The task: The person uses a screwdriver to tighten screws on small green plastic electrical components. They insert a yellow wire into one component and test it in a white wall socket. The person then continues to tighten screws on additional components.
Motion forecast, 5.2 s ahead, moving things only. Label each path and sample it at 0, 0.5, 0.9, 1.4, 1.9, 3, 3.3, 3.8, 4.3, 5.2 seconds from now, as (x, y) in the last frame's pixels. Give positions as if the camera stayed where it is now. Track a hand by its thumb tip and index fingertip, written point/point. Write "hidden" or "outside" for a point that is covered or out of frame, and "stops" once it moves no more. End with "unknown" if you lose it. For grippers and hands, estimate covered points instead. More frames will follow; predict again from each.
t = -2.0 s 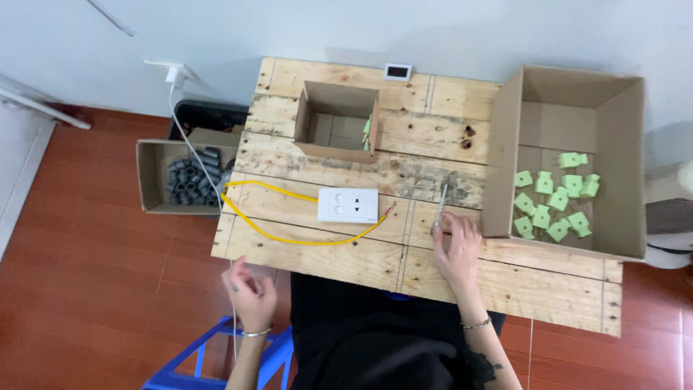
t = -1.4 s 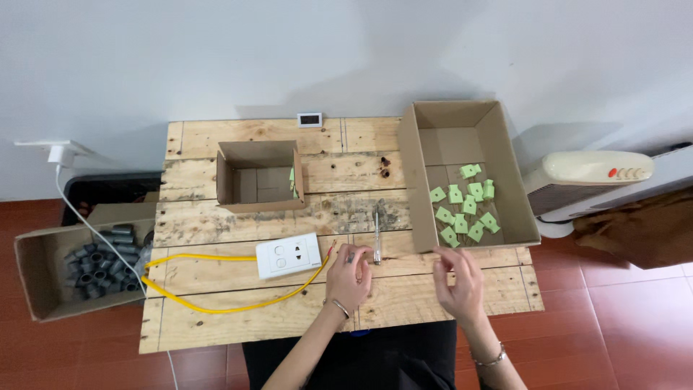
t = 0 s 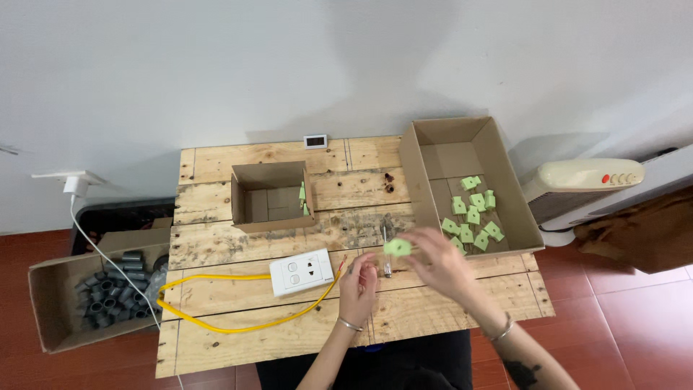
green plastic plug: (397, 248) (374, 260) (375, 262) stops
clear-handled screwdriver: (386, 249) (386, 249) (386, 249) (395, 246) (416, 255) (408, 275) (408, 276) (408, 277) (406, 275) (404, 270)
right hand: (408, 251)/(404, 231) (381, 266)/(375, 247) (383, 265)/(376, 249) (389, 255)/(403, 263) (427, 271)/(424, 267) (412, 282)/(414, 276) (409, 282)/(413, 274) (406, 283)/(412, 277) (413, 281)/(411, 280) (412, 277)/(404, 272)

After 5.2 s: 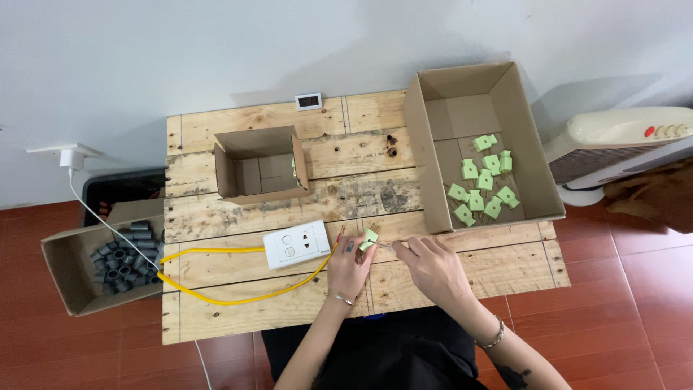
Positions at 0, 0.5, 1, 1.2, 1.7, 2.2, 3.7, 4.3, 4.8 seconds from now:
right hand: (404, 252)/(396, 246) (404, 255)/(402, 251) (403, 255)/(400, 252) (398, 259)/(404, 255) (394, 253)/(397, 248) (395, 254)/(392, 254) (402, 250)/(388, 247) (401, 250)/(403, 231) (397, 251)/(396, 238)

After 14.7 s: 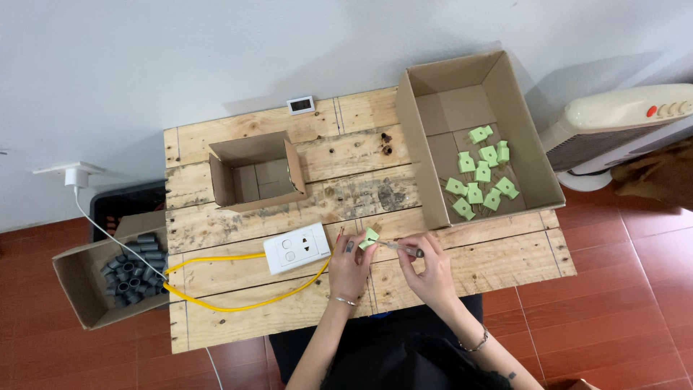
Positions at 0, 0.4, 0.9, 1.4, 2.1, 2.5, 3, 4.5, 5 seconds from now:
green plastic plug: (369, 238) (370, 238) (369, 238) (369, 238) (369, 238) (369, 238) (368, 237) (376, 258) (368, 246)
clear-handled screwdriver: (400, 247) (398, 245) (395, 246) (396, 247) (398, 247) (397, 244) (398, 246) (391, 212) (391, 212)
left hand: (376, 246)/(365, 237) (376, 246)/(365, 236) (376, 245)/(365, 236) (377, 246)/(366, 235) (376, 246)/(366, 236) (376, 245)/(366, 236) (377, 244)/(364, 234) (379, 268)/(374, 254) (371, 257)/(363, 243)
right hand: (402, 250)/(401, 245) (401, 251)/(398, 248) (393, 252)/(402, 244) (397, 249)/(401, 246) (398, 250)/(402, 246) (398, 247)/(401, 241) (403, 250)/(398, 249) (400, 256)/(386, 249) (388, 255)/(379, 245)

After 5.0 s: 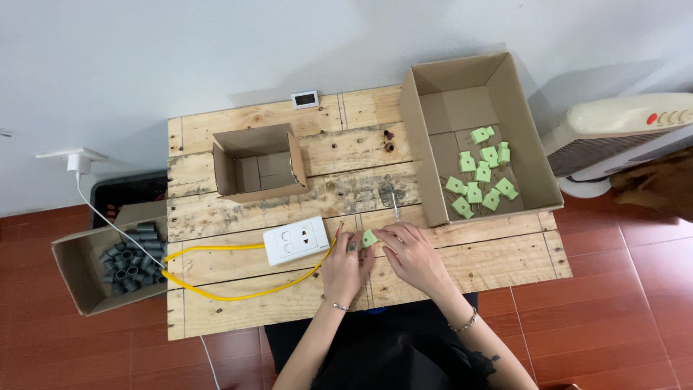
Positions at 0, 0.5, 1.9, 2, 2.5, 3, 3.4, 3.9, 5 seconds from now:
green plastic plug cover: hidden (367, 242) (368, 217) (368, 217) (360, 218) (368, 213) (373, 216) stops
right hand: (386, 248)/(378, 237) (372, 250)/(366, 236) (376, 220)/(370, 212) (377, 220)/(371, 214) (372, 224)/(365, 219) (382, 219)/(377, 218) (382, 233)/(380, 233) (379, 238)/(379, 238) (382, 243)/(379, 243)

